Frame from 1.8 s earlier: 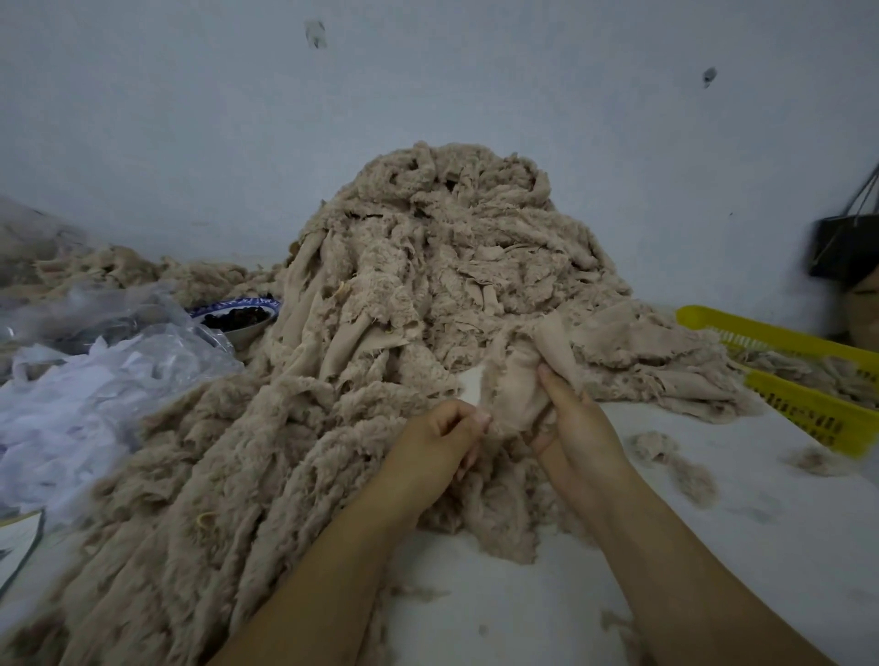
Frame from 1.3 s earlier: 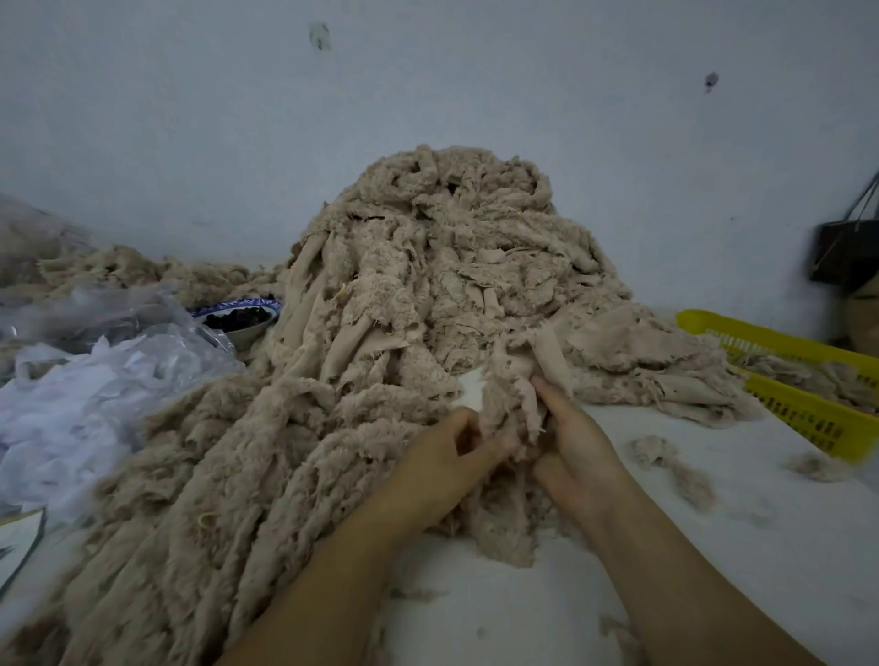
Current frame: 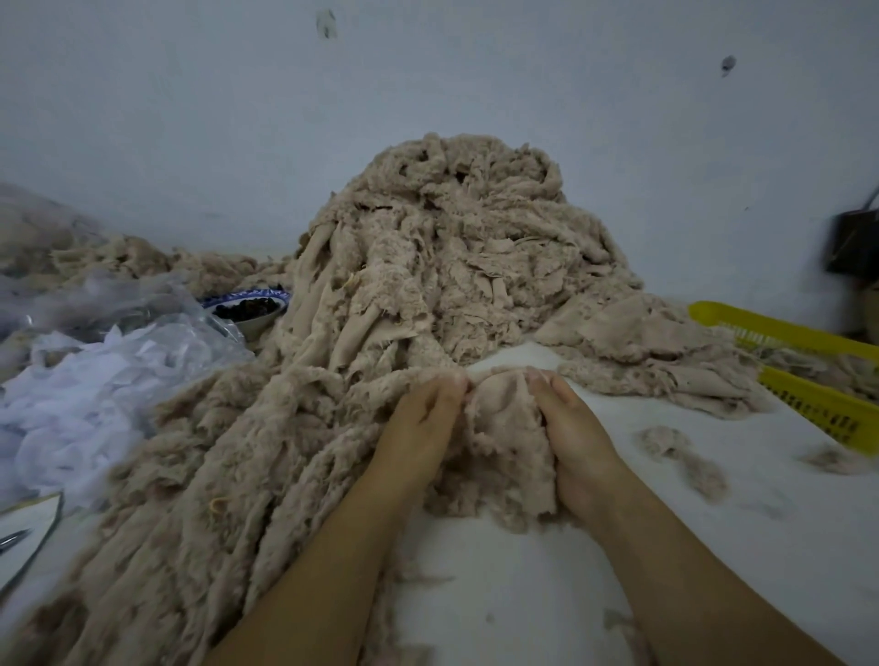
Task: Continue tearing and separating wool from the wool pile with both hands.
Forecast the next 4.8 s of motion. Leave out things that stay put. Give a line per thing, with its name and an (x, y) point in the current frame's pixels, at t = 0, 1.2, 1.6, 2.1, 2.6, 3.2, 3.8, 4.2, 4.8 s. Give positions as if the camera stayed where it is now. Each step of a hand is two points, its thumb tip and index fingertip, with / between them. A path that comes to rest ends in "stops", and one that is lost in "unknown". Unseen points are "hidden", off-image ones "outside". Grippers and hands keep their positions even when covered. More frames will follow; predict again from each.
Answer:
beige wool piece: (505, 433) (510, 422) (488, 426) (494, 425) (490, 436) (535, 409) (508, 404) (534, 411) (555, 397)
left hand: (465, 376)/(488, 390) (477, 374)/(499, 388) (419, 362)/(416, 364) (434, 379)/(431, 386) (490, 369)/(482, 350) (405, 359)/(426, 385) (462, 368)/(467, 374) (456, 364)/(464, 377) (488, 374)/(485, 410)
right hand: (523, 372)/(500, 378) (509, 373)/(484, 377) (504, 379)/(485, 388) (508, 375)/(511, 384) (482, 388)/(465, 380) (556, 370)/(532, 383) (549, 372)/(526, 376) (566, 372)/(544, 370) (605, 367)/(596, 373)

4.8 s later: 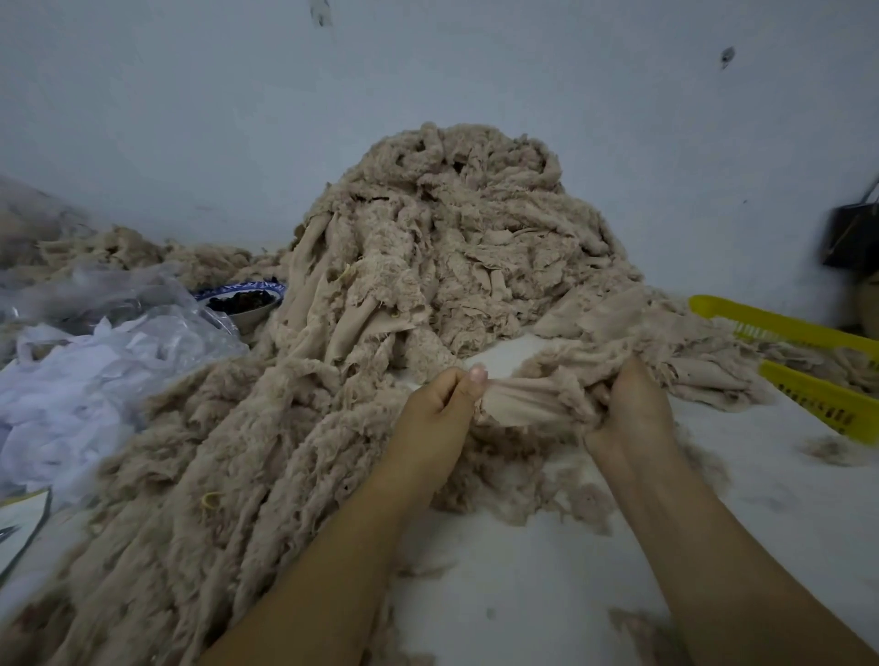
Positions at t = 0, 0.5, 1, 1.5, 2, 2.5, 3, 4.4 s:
beige wool piece: (556, 389) (508, 418) (518, 399) (520, 393) (526, 415) (646, 346) stops
long ragged beige wool strip: hidden hidden hidden hidden (377, 456) (443, 423) (468, 400) (453, 431)
left hand: (487, 365)/(484, 403) (496, 376)/(500, 402) (420, 338)/(450, 375) (418, 332)/(436, 373) (480, 369)/(490, 364) (430, 373)/(429, 391) (422, 389)/(427, 385) (391, 325)/(432, 346)
right hand: (606, 359)/(597, 364) (522, 376)/(501, 383) (576, 365)/(572, 385) (526, 345)/(514, 338) (507, 374)/(479, 396) (462, 397)/(455, 392) (596, 358)/(599, 349) (552, 354)/(551, 361)

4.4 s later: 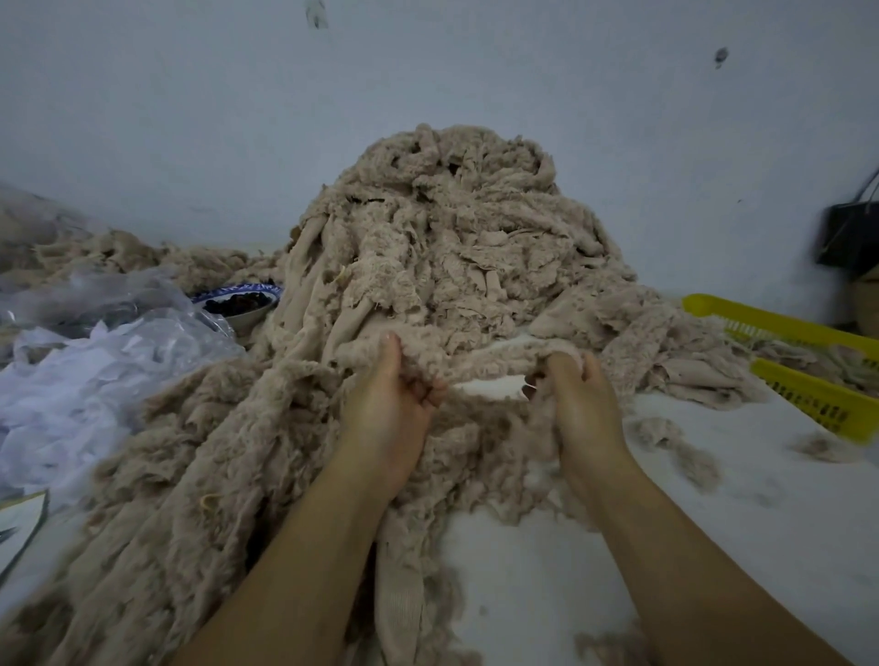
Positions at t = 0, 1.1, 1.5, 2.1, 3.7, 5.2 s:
long ragged beige wool strip: (446, 433) (418, 441) (440, 433) (471, 438) (474, 452) (467, 511)
left hand: (385, 328)/(426, 348) (345, 322)/(360, 347) (403, 342)/(432, 327) (471, 388)/(469, 396) (300, 352)/(321, 339) (419, 340)/(432, 327)
right hand: (546, 355)/(544, 362) (583, 360)/(566, 381) (539, 344)/(504, 369) (477, 383)/(465, 377) (544, 360)/(521, 376) (419, 413)/(436, 444)

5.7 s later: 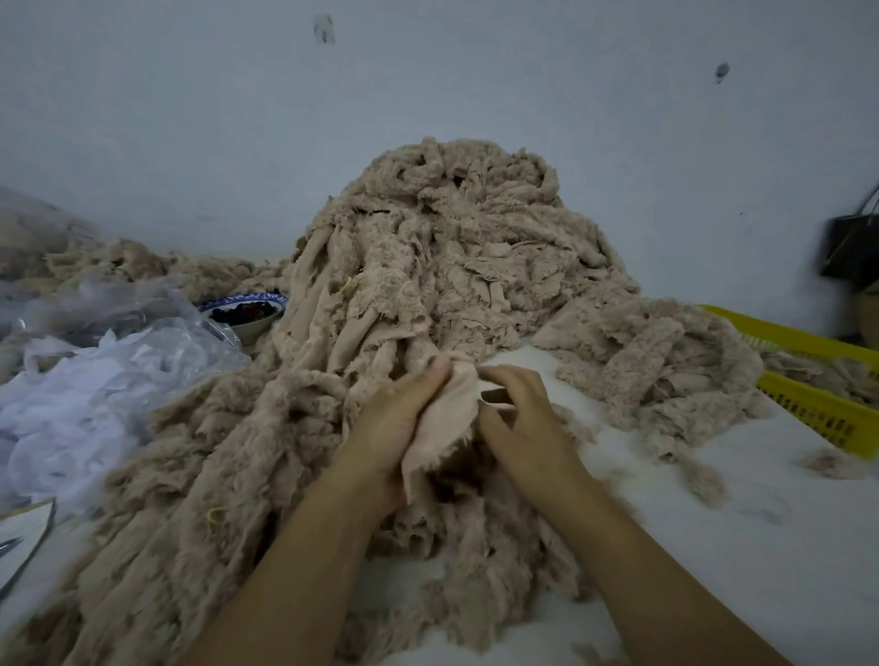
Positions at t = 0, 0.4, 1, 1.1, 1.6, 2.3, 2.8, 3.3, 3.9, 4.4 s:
long ragged beige wool strip: (474, 522) (484, 510) (479, 488) (484, 496) (497, 504) (474, 486) (480, 501) (484, 517) (497, 514) (474, 488)
small beige wool clump: hidden hidden hidden hidden hidden hidden (453, 385) (478, 411) (598, 327) (621, 358)
left hand: (451, 359)/(478, 371) (456, 357)/(487, 373) (364, 392)/(373, 379) (338, 375)/(371, 379) (511, 425)/(502, 419) (384, 351)/(411, 353) (439, 361)/(469, 357) (470, 384)/(469, 397) (467, 412)/(469, 408) (407, 359)/(423, 364)
right hand: (465, 399)/(459, 378) (500, 397)/(478, 389) (590, 373)/(576, 377) (594, 366)/(561, 363) (571, 355)/(533, 353) (554, 352)/(567, 403) (499, 387)/(495, 409) (482, 386)/(475, 404) (599, 341)/(583, 336) (505, 389)/(520, 419)

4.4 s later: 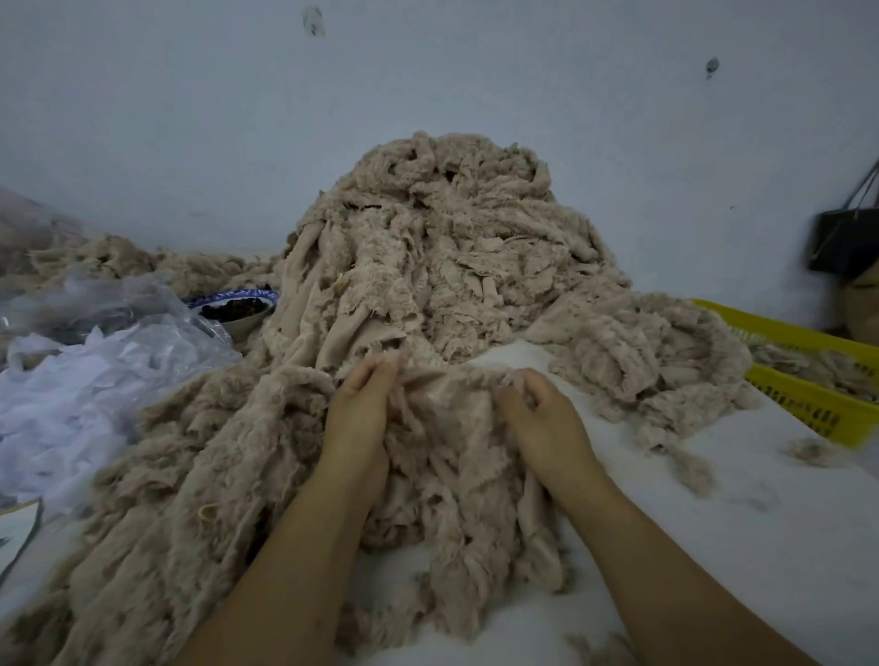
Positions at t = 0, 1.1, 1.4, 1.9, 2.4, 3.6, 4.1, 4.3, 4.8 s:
long ragged beige wool strip: (467, 481) (462, 488) (459, 509) (481, 484) (507, 487) (474, 459) (526, 445) (507, 452) (502, 455)
left hand: (400, 353)/(415, 357) (409, 371)/(419, 379) (419, 378)/(438, 384) (391, 372)/(402, 368) (495, 435)/(517, 439) (437, 375)/(455, 369) (513, 472)/(553, 472) (465, 394)/(500, 377) (438, 394)/(410, 404)
right hand: (497, 381)/(513, 411) (487, 369)/(465, 369) (427, 415)/(426, 385) (547, 364)/(541, 394) (559, 338)/(536, 351) (572, 368)/(562, 361) (586, 358)/(543, 357) (592, 360)/(550, 355) (571, 359)/(526, 354)

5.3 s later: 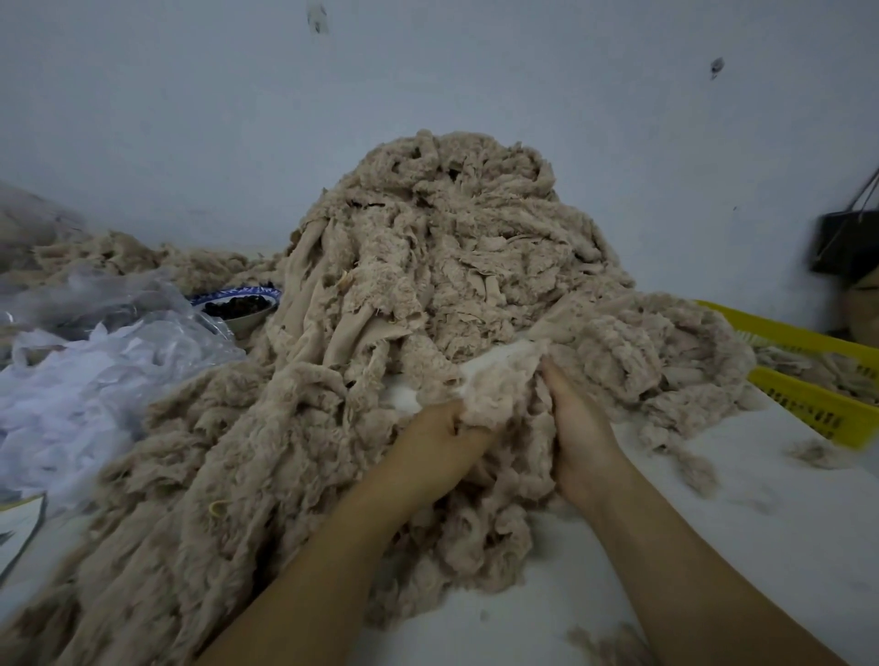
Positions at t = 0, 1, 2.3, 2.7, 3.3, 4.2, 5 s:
long ragged beige wool strip: (501, 460) (468, 454) (466, 448) (505, 466) (509, 469) (511, 452) (462, 453)
left hand: (498, 417)/(502, 425) (395, 353)/(428, 367) (331, 357)/(350, 366) (498, 408)/(478, 443) (526, 391)/(504, 393) (497, 376)/(505, 396) (405, 349)/(400, 359)
right hand: (533, 350)/(491, 364) (550, 343)/(550, 384) (560, 350)/(538, 352) (534, 349)/(519, 350) (533, 351)/(518, 360) (573, 329)/(518, 332) (505, 386)/(482, 392)

